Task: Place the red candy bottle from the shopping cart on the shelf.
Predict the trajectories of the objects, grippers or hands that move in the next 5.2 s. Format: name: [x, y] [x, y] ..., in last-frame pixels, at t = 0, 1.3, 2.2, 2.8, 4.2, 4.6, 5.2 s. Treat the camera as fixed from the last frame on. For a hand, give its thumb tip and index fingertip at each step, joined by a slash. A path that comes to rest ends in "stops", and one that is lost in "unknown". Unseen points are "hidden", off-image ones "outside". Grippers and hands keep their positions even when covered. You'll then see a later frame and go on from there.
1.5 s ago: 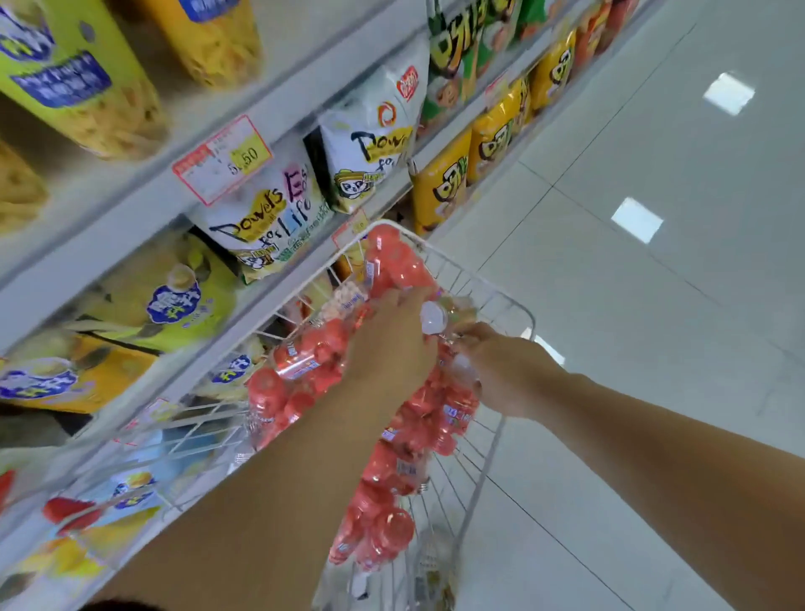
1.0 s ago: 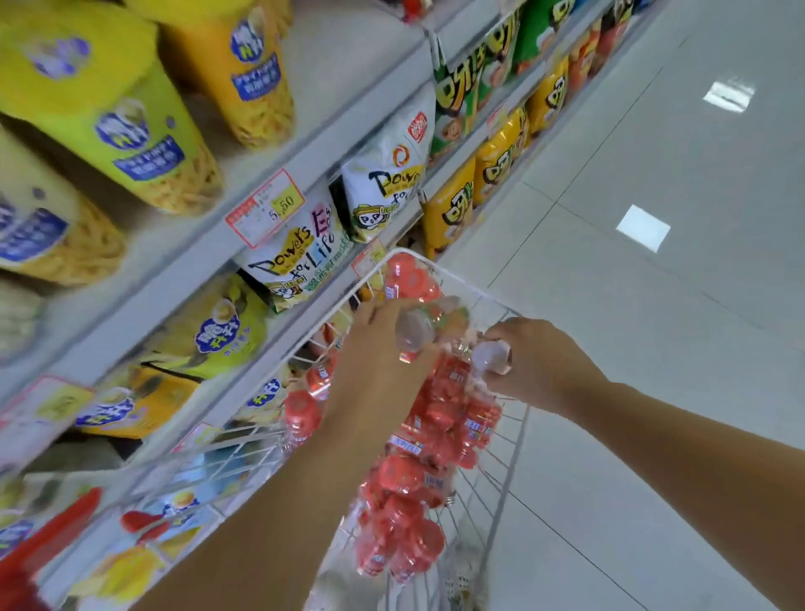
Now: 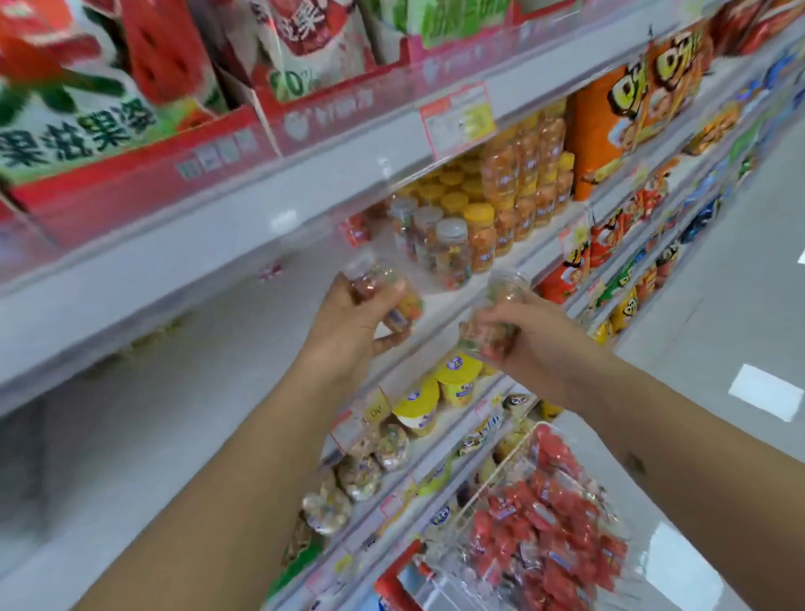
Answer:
clear candy jar with white lid: [384, 292] [373, 232] [369, 235] [373, 233] [367, 236] stops
clear candy jar with white lid: [494, 317] [406, 275] [405, 274] [406, 274] [404, 275] [393, 279] [356, 178]
left hand: [402, 289]/[389, 287] [376, 237]/[370, 229] [379, 195]/[389, 193] [391, 202]/[393, 194] [370, 183]/[381, 176] [403, 272]/[408, 251] [352, 154]/[345, 151]
right hand: [464, 327]/[478, 304] [387, 301]/[398, 269] [384, 301]/[397, 263] [384, 300]/[399, 260] [381, 301]/[396, 258] [384, 308]/[388, 269] [382, 311]/[396, 303]

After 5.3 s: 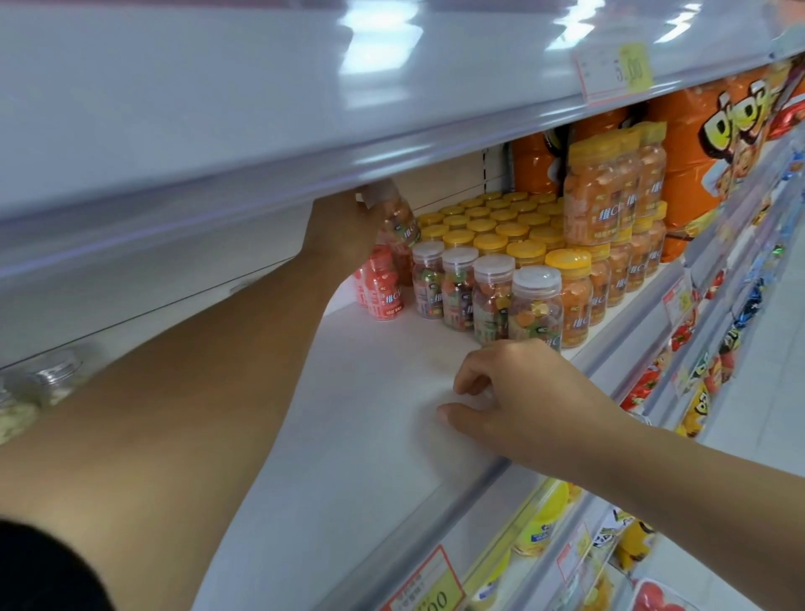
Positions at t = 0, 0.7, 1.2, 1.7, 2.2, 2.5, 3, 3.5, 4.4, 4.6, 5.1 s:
clear candy jar with white lid: [394, 220] [405, 266] stops
left hand: [389, 199]/[387, 192] [404, 249]/[410, 238] [330, 235]/[362, 218] [354, 258]/[370, 246] [339, 251]/[363, 224] [381, 262]/[382, 247] [390, 239]/[382, 214] [411, 236]/[395, 237] [408, 245]/[401, 238] [392, 240]/[395, 230] [513, 395]/[526, 386]
right hand: [433, 403]/[450, 391] [430, 400]/[443, 387] [430, 401]/[443, 390] [431, 398]/[443, 390] [433, 398]/[444, 390] [433, 398]/[443, 391] [435, 397]/[443, 393] [434, 393]/[441, 388] [435, 393]/[442, 393] [438, 390]/[442, 397] outside

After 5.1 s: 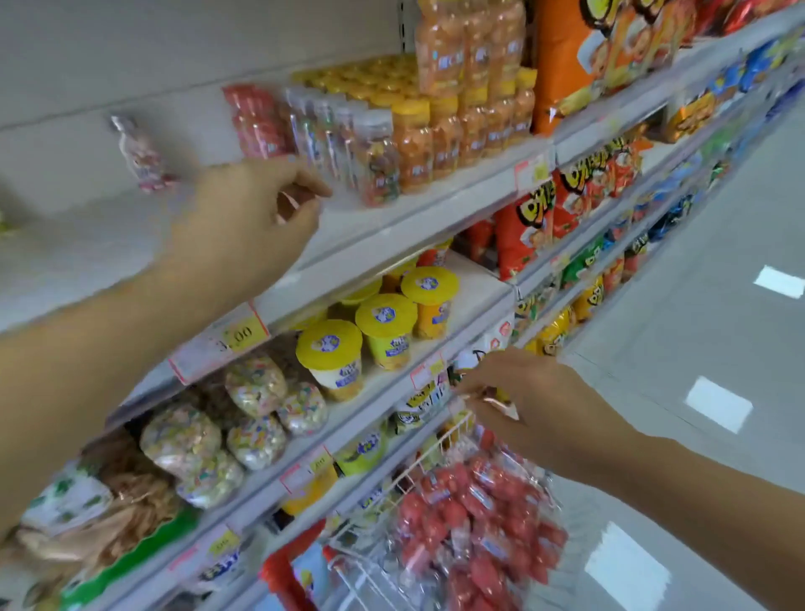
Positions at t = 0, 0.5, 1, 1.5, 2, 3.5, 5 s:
red candy bottle: hidden hidden [476, 499] [467, 432] [314, 186] [263, 136] [262, 127]
red candy bottle: hidden [500, 475] [493, 475] [524, 423] [431, 215] [289, 150] [296, 145]
left hand: [316, 202]/[331, 198] [472, 475]/[475, 460] [455, 496]/[469, 453] [471, 428]/[468, 395] [346, 188]/[327, 135] [292, 176]/[268, 148] [286, 164]/[269, 158]
right hand: [469, 400]/[456, 396] [535, 530]/[523, 509] [500, 492]/[517, 473] [529, 434]/[525, 406] [444, 218]/[424, 158] [265, 202]/[290, 197] [257, 205]/[272, 165]

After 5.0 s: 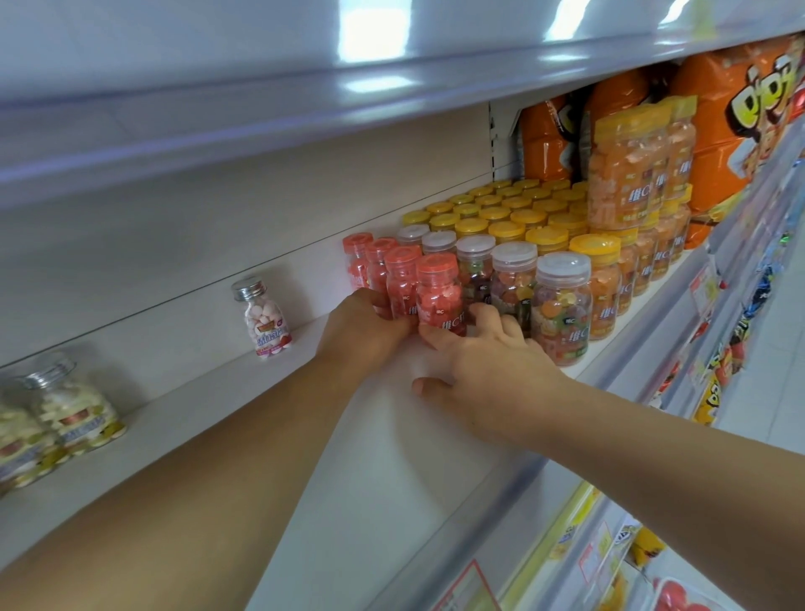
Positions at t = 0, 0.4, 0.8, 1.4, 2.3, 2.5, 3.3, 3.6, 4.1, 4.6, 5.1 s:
red candy bottle: hidden hidden hidden hidden outside outside [551, 489] [322, 445] [345, 472] stops
red candy bottle: hidden hidden hidden hidden outside outside outside [524, 369] [492, 361] [482, 314] [480, 304]
left hand: [421, 314]/[406, 310] [418, 313]/[404, 307] [402, 316]/[392, 316] outside outside outside outside/[495, 429] [383, 521]/[325, 417] [388, 541]/[310, 434] [391, 543]/[314, 431] [381, 546]/[351, 449]
right hand: [412, 374]/[416, 321] [413, 371]/[416, 316] [443, 380]/[428, 361] outside outside outside outside/[750, 470] [490, 396]/[521, 354] [483, 427]/[512, 394] [457, 381]/[468, 367] [498, 411]/[499, 383]

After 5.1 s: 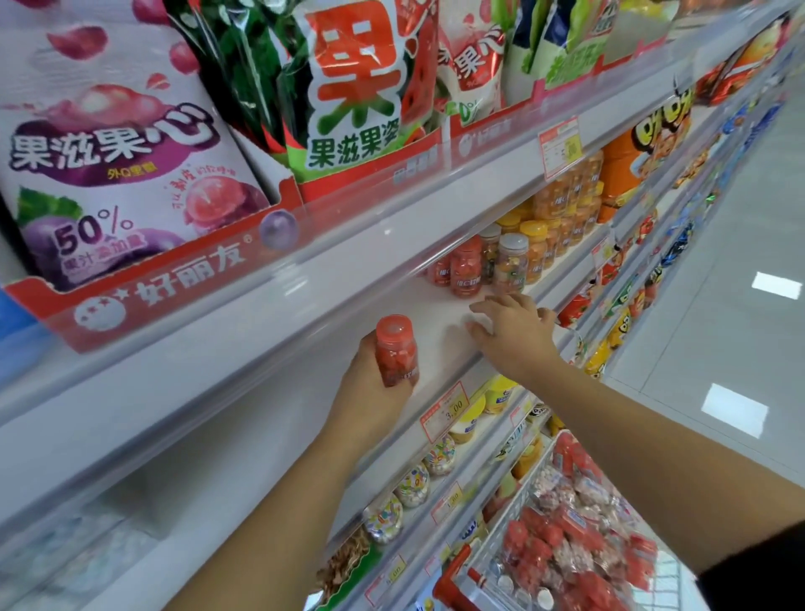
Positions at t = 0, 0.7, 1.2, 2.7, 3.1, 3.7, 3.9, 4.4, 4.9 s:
red candy bottle: [396, 350] [479, 288] [483, 281] hidden [487, 277] stops
red candy bottle: hidden hidden hidden hidden [604, 511] [551, 366] [461, 326] [403, 314] [401, 312]
red candy bottle: hidden hidden hidden [634, 572] [657, 502] [608, 376] [510, 323] [439, 307] [437, 304]
left hand: [417, 377]/[398, 337] [495, 316]/[466, 286] [493, 310]/[473, 287] [580, 591]/[584, 572] [621, 525]/[600, 512] [550, 334]/[528, 339] [465, 303]/[454, 299] [423, 305]/[403, 290] [413, 362]/[418, 336]
right hand: [471, 321]/[472, 307] [521, 368]/[512, 336] [507, 377]/[502, 338] [645, 563]/[615, 543] [653, 501]/[666, 507] [615, 406]/[594, 391] [500, 360]/[500, 333] [432, 332]/[445, 308] [435, 354]/[432, 334]

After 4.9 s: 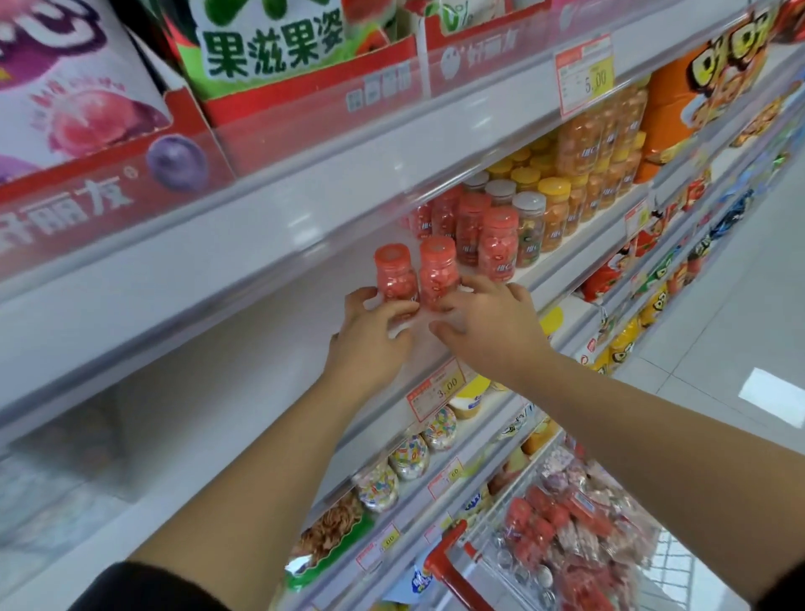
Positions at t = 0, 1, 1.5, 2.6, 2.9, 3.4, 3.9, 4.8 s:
red candy bottle: [396, 278] [362, 204] [364, 199] [366, 209] stops
red candy bottle: [438, 271] [394, 219] [391, 216] [378, 203] [384, 215] stops
red candy bottle: hidden hidden hidden hidden hidden hidden [516, 510] [598, 493]
red candy bottle: hidden hidden hidden hidden hidden hidden [596, 535] [676, 491]
left hand: [408, 333]/[417, 306] [375, 238]/[371, 229] [395, 244]/[386, 230] [400, 225]/[359, 213] [414, 258]/[402, 242] [569, 460]/[572, 451] [540, 546]/[527, 522] [590, 475]/[583, 459]
right hand: [431, 325]/[431, 304] [384, 276]/[392, 245] [390, 287]/[395, 263] [407, 300]/[402, 275] [434, 294]/[421, 284] [642, 480]/[637, 484] [599, 542]/[585, 533] [681, 503]/[668, 482]

